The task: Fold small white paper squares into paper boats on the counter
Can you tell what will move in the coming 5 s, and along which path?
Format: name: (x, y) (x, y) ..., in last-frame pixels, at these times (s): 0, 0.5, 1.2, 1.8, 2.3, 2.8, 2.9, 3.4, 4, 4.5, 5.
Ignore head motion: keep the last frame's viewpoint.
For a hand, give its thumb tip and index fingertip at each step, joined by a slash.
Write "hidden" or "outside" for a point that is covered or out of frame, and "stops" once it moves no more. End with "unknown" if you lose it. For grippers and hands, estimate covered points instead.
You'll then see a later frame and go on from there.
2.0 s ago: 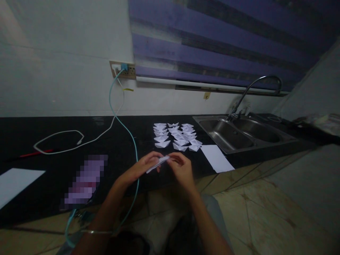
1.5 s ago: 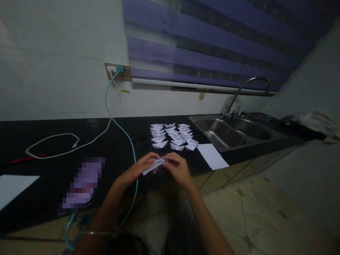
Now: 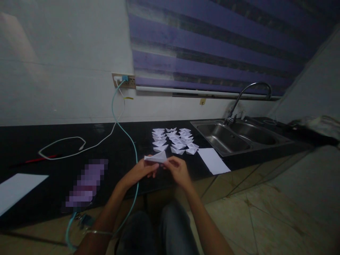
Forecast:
folded white paper: (158, 158) (151, 163) (150, 164) (159, 156) (158, 160) (156, 160) (155, 159) (149, 155) (153, 158) (151, 159) (153, 165)
left hand: (159, 165)/(158, 164) (159, 166)/(152, 180) (159, 168)/(152, 183) (161, 167)/(159, 173) (159, 161)/(156, 170) (157, 158)/(158, 163) (155, 157)/(156, 161) (150, 154)/(151, 162) (154, 156)/(153, 165) (153, 158)/(156, 166) (156, 159)/(155, 166)
right hand: (164, 162)/(163, 163) (159, 168)/(159, 166) (160, 173)/(160, 170) (160, 166)/(163, 171) (159, 170)/(158, 173) (157, 169)/(157, 172) (153, 172)/(156, 175) (158, 157)/(159, 162) (154, 164)/(154, 166) (159, 157)/(159, 164) (159, 158)/(159, 165)

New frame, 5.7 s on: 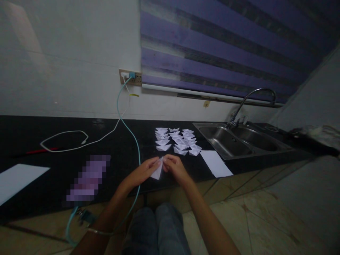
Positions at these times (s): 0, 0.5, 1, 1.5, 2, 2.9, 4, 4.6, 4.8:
folded white paper: (158, 170) (157, 173) (155, 174) (156, 174) (156, 177) (158, 175) (160, 163) (160, 159) (160, 157)
left hand: (163, 163)/(162, 169) (164, 168)/(165, 168) (162, 162)/(160, 170) (161, 162)/(156, 169) (162, 163)/(160, 170) (161, 161)/(160, 169) (159, 159)/(157, 168) (157, 157)/(153, 172) (157, 159)/(157, 170)

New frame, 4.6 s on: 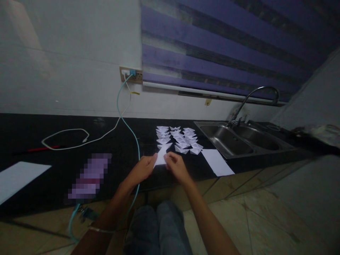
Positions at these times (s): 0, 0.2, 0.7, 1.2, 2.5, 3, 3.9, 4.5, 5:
left hand: (159, 156)/(154, 170) (159, 157)/(159, 169) (160, 157)/(155, 170) (165, 165)/(160, 171) (159, 161)/(158, 160) (159, 162)/(159, 161) (159, 162)/(161, 152) (156, 160)/(164, 156) (154, 158)/(161, 153)
right hand: (165, 156)/(165, 162) (165, 156)/(166, 163) (167, 154)/(169, 158) (162, 158)/(164, 164) (161, 159)/(164, 164) (162, 159)/(165, 164) (163, 162)/(160, 157) (166, 161)/(163, 155) (165, 162)/(161, 154)

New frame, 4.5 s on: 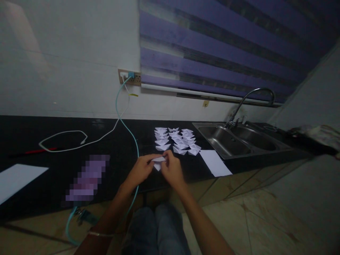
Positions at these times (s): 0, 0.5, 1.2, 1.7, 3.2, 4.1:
left hand: (154, 161)/(162, 157) (152, 159)/(159, 154) (156, 161)/(156, 148) (159, 159)/(161, 163) (155, 155)/(154, 166) (160, 161)/(158, 170)
right hand: (164, 162)/(161, 156) (163, 162)/(158, 154) (159, 162)/(162, 157) (162, 157)/(162, 160) (159, 163)/(162, 170) (160, 161)/(162, 168)

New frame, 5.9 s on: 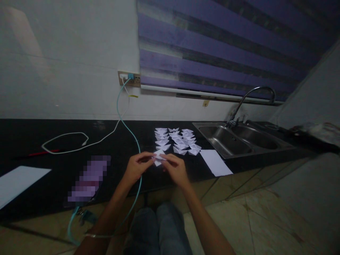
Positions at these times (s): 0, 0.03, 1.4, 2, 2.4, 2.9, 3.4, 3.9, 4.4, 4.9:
folded white paper: (158, 158) (158, 158) (159, 161) (158, 163) (158, 164) (158, 167) (158, 157) (159, 155) (158, 155) (158, 158)
left hand: (156, 159)/(156, 157) (156, 159)/(156, 158) (154, 157)/(153, 156) (154, 159)/(153, 158) (160, 162)/(159, 163) (160, 163)/(163, 168) (157, 158)/(158, 158) (158, 157)/(158, 158) (157, 156)/(157, 160) (159, 159)/(156, 162)
right hand: (162, 161)/(159, 157) (163, 161)/(160, 157) (164, 159)/(166, 158) (160, 161)/(159, 164) (160, 161)/(159, 164) (161, 161)/(159, 164) (162, 158)/(161, 156) (163, 157)/(162, 155) (163, 158)/(162, 157) (162, 160)/(163, 159)

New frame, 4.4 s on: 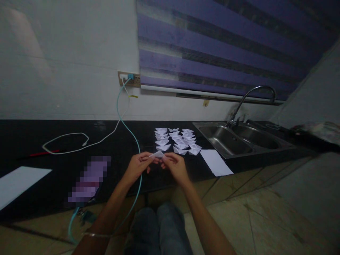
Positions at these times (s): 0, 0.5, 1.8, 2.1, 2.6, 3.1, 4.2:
folded white paper: (158, 155) (158, 158) (160, 162) stops
left hand: (157, 156)/(157, 160) (159, 159)/(156, 163) (159, 163)/(159, 166) (159, 163)/(157, 167) (160, 164)/(157, 167) (160, 161)/(158, 171) (158, 161)/(157, 170)
right hand: (163, 158)/(162, 158) (162, 160)/(163, 159) (166, 158)/(162, 162) (164, 159)/(161, 161) (163, 161)/(162, 162) (163, 161)/(162, 160) (160, 163)/(161, 169)

